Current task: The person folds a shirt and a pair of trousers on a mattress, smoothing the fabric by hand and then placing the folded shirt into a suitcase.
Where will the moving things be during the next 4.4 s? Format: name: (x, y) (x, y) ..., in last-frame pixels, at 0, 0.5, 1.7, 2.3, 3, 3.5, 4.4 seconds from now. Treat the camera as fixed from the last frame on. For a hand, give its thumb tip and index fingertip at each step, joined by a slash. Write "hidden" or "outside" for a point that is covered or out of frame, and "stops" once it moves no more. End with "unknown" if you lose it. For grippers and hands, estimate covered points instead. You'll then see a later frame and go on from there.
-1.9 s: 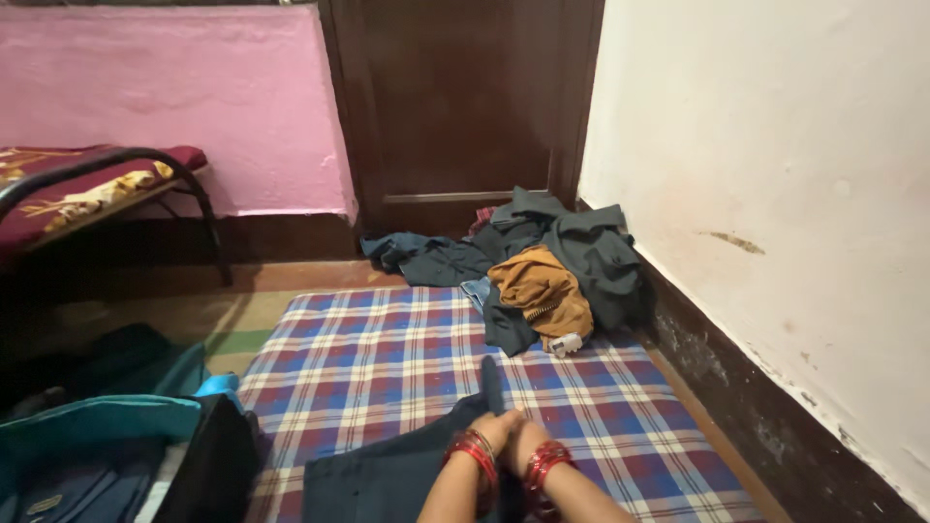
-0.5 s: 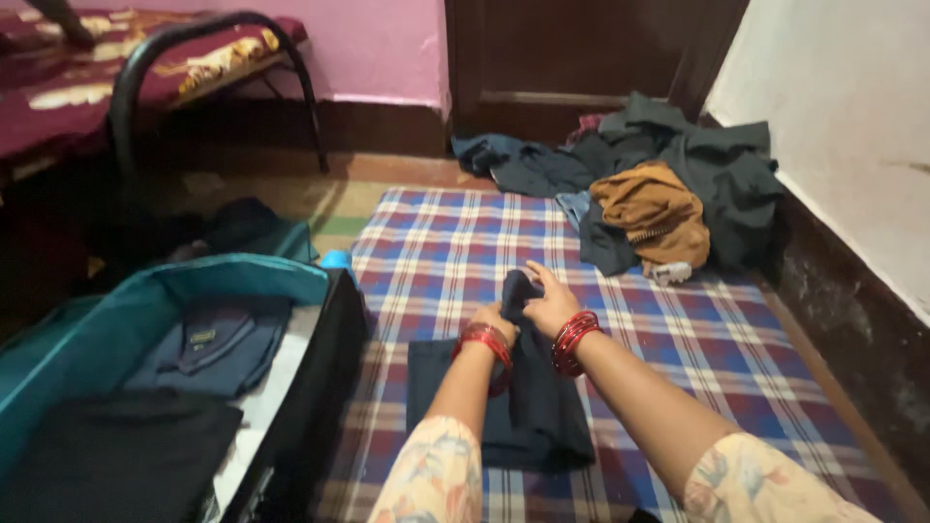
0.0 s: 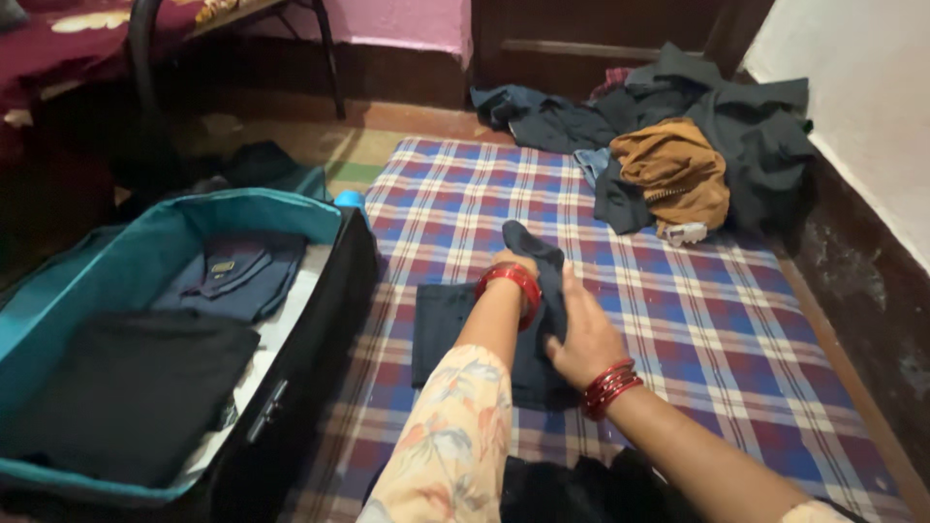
dark navy trousers: (526, 346) (536, 343) (496, 325) stops
left hand: (537, 268)/(525, 261) (560, 262)/(549, 247) (490, 332)/(469, 297) (471, 288)/(450, 264) (475, 357)/(453, 323) (474, 324)/(444, 293) (518, 353)/(494, 321)
right hand: (536, 340)/(562, 266) (577, 344)/(569, 304) (507, 348)/(520, 316) (514, 303)/(530, 278) (513, 369)/(511, 340) (485, 328)/(487, 298) (523, 353)/(550, 326)

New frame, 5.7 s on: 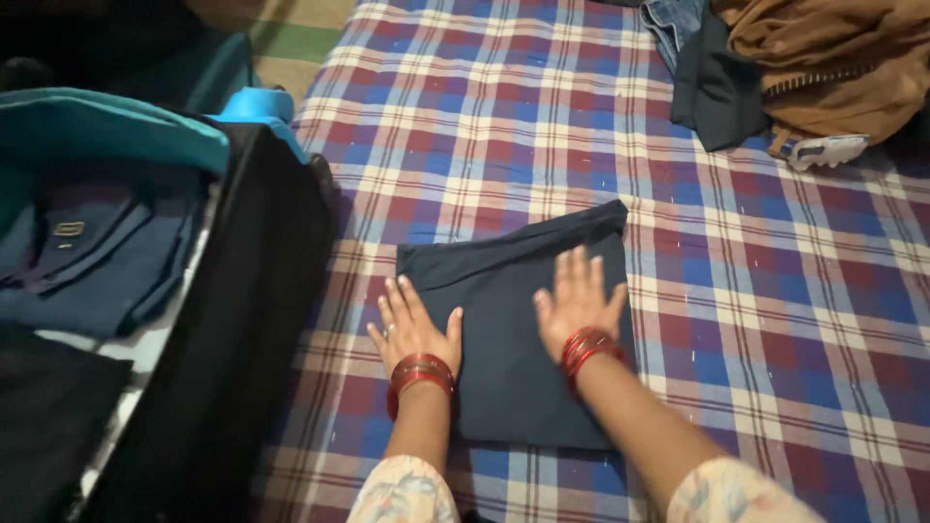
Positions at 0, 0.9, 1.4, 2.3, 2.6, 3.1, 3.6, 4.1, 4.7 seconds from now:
dark navy trousers: (511, 331) (511, 331) (511, 331) (511, 331) (511, 331) (513, 320) (521, 379) outside outside
left hand: (459, 309)/(401, 275) (434, 284)/(381, 263) (434, 299)/(386, 280) (496, 309)/(450, 261) (482, 304)/(432, 260) (518, 386)/(461, 341) (698, 290)/(610, 255) unknown
right hand: (541, 292)/(566, 249) (470, 356)/(457, 308) (468, 340)/(474, 289) (549, 317)/(603, 282) (547, 301)/(600, 265) (593, 332)/(637, 318) outside/(777, 471) outside outside

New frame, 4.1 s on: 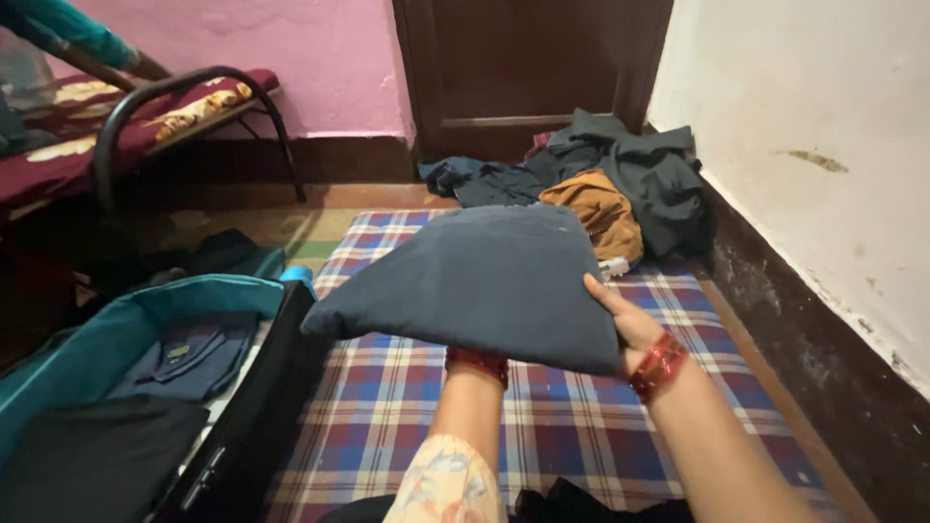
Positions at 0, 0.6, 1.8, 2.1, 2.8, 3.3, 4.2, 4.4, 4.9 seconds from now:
dark navy trousers: (487, 288) (507, 304) (513, 366) stops
left hand: (474, 248)/(491, 247) (362, 276)/(411, 280) (446, 358)/(423, 338) (501, 388)/(477, 358) (511, 339)/(494, 312) (504, 367)/(487, 336) (496, 342)/(487, 317) (494, 352)/(481, 324) (516, 374)/(496, 344)
right hand: (591, 283)/(564, 292) (611, 289)/(594, 292) (612, 351)/(615, 340) (560, 396)/(560, 376) (516, 343)/(539, 323) (521, 364)/(533, 337) (497, 340)/(496, 316) (509, 342)/(519, 320) (542, 366)/(570, 347)

